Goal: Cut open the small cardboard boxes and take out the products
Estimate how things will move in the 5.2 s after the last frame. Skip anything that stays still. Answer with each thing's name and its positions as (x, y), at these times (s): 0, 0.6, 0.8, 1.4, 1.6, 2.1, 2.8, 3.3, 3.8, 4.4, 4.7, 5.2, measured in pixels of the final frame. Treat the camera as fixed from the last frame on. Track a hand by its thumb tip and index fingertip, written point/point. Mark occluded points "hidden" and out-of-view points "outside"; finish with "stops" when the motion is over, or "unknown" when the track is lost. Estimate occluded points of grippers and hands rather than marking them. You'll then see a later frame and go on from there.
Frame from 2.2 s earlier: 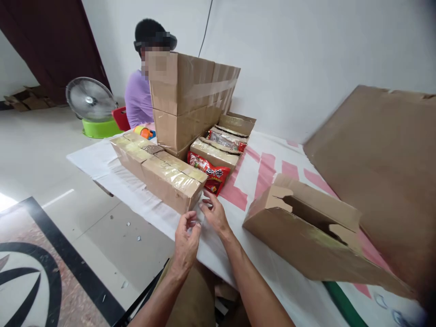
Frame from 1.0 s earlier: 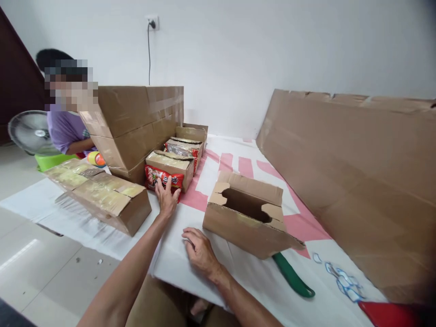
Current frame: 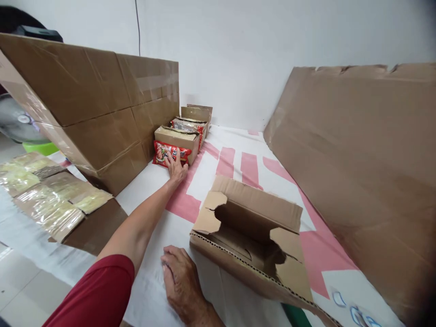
small cardboard box with yellow tape: (249, 241) (249, 241) (249, 241) (243, 253) (238, 246) (167, 177) (155, 164) stops
small cardboard box with shiny tape: (75, 213) (75, 213) (75, 213) (75, 213) (75, 213) (75, 213) (75, 213) (78, 221) (136, 271) (154, 284) (153, 283) (157, 268)
green utility knife: (297, 316) (297, 316) (297, 316) (297, 316) (297, 316) (297, 316) (297, 316) (297, 316) (297, 316) (277, 286) (271, 305) (144, 279)
left hand: (186, 166)/(178, 151) (179, 218)/(181, 194) (197, 254)/(198, 211) (211, 224)/(200, 200) (200, 229)/(192, 205) (156, 233)/(145, 211) (90, 260)/(43, 250) (115, 266)/(87, 242) outside (102, 281)/(108, 253) (107, 267)/(117, 242) (118, 263)/(130, 231)
right hand: (167, 269)/(158, 264) outside outside (292, 317)/(280, 249) (258, 283)/(268, 238) (180, 186)/(187, 167) (161, 181)/(166, 174) (123, 203)/(125, 202) (237, 253)/(225, 242) (288, 308)/(282, 287) outside/(263, 293) (145, 299)/(163, 279)

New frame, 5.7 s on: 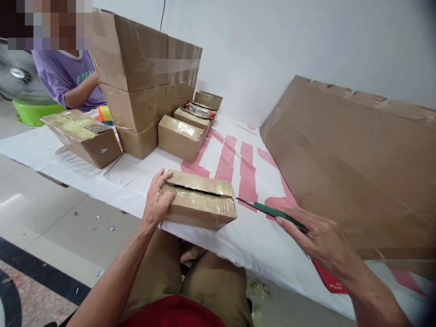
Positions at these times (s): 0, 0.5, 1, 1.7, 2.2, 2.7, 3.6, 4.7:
small cardboard box with shiny tape: (199, 199) (201, 201) (202, 200) (205, 198) (206, 199) (206, 199) (240, 179) (243, 178)
green utility knife: (274, 213) (254, 221) (258, 225) (263, 230) stops
green and white product carton: hidden hidden hidden (196, 199) hidden hidden (281, 196) (202, 195)
left hand: (172, 191)/(172, 174) (169, 202)/(163, 188) (177, 200)/(166, 199) (174, 199)/(169, 199) (175, 198)/(171, 197) (184, 206)/(170, 177) (224, 187)/(217, 168) (178, 198)/(171, 183)
right hand: (278, 217)/(271, 210) (260, 227)/(257, 220) (225, 204)/(213, 204) (229, 196)/(224, 195) unknown

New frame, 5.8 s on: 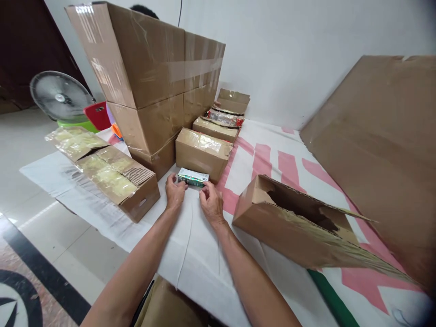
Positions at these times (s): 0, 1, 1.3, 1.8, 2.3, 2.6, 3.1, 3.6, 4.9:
small cardboard box with yellow tape: (203, 154) (203, 154) (203, 154) (203, 154) (203, 154) (203, 154) (203, 154) (203, 154) (224, 128)
small cardboard box with shiny tape: (300, 223) (300, 223) (300, 223) (300, 223) (300, 234) (298, 231) (289, 230) (198, 180) (209, 149)
green and white product carton: (193, 178) (197, 170) (198, 169) (199, 174) (199, 174) (199, 174) (199, 174) hidden hidden
small brown taped cardboard box: (215, 130) (215, 130) (215, 130) (215, 130) (215, 130) (215, 130) (215, 130) (215, 130) (229, 116)
red and silver snack packet: (224, 118) (224, 118) (224, 118) (224, 118) (224, 118) (224, 118) (224, 118) (224, 118) (237, 108)
left hand: (184, 182)/(177, 172) (194, 186)/(194, 172) (197, 187)/(196, 173) (219, 206)/(215, 191) (273, 209)/(255, 190) (270, 208)/(253, 189) (252, 207)/(242, 202) (189, 195)/(168, 182) (218, 163)/(196, 153)
right hand: (202, 192)/(200, 183) (195, 194)/(201, 177) (196, 194)/(201, 177) (251, 299)/(234, 284) (357, 272)/(369, 245) (356, 241)/(356, 216) (315, 253)/(318, 219) (207, 186)/(217, 168) (227, 203)/(225, 192)

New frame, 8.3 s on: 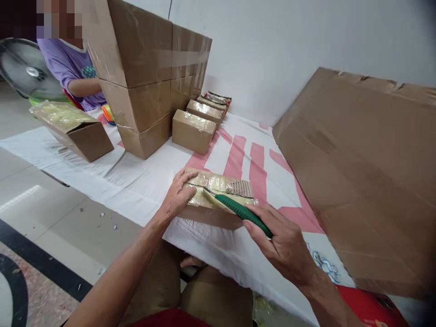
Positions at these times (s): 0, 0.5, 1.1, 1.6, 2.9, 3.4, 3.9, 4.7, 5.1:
small cardboard box with torn flap: (218, 199) (218, 199) (218, 202) (221, 202) (221, 202) (221, 204) (222, 205) (224, 207) (219, 204)
green utility knife: (238, 211) (237, 206) (239, 207) (270, 213) (273, 239) stops
left hand: (193, 190)/(198, 174) (191, 192)/(198, 176) (191, 192)/(198, 177) (192, 192)/(197, 177) (193, 198)/(186, 180) (193, 198)/(183, 178) stops
right hand: (248, 219)/(242, 208) (246, 213)/(241, 204) (245, 213)/(244, 208) (278, 220)/(271, 212) (260, 204)/(246, 188) (255, 193)/(251, 195) (259, 206)/(248, 203) (242, 202)/(236, 195) (241, 193)/(234, 194)

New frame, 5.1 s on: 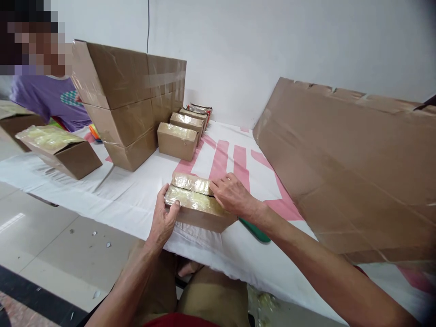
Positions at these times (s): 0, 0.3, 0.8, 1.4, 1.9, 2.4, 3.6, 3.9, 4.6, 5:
small cardboard box with torn flap: (200, 202) (202, 197) (203, 196) (204, 207) (207, 203) (208, 197) (216, 203) stops
purple tissue pack: hidden (198, 188) (198, 188) (198, 200) (194, 196) (201, 193) (200, 226) (219, 194) (221, 176) (182, 130)
left hand: (176, 199)/(168, 184) (176, 201)/(169, 184) (178, 200)/(174, 183) (174, 215)/(177, 211) (175, 217)/(179, 211) (180, 208)/(180, 208) (179, 242)/(174, 193) (183, 173)/(195, 172) (174, 218)/(179, 131) (156, 138)/(160, 102)
right hand: (220, 191)/(215, 192) (220, 171)/(216, 167) (202, 207)/(207, 199) (207, 205)/(200, 198) (204, 202)/(203, 205) (208, 184)/(208, 189) (259, 246)/(254, 193) (254, 194)/(241, 180) (245, 210)/(264, 131) (196, 146)/(197, 111)

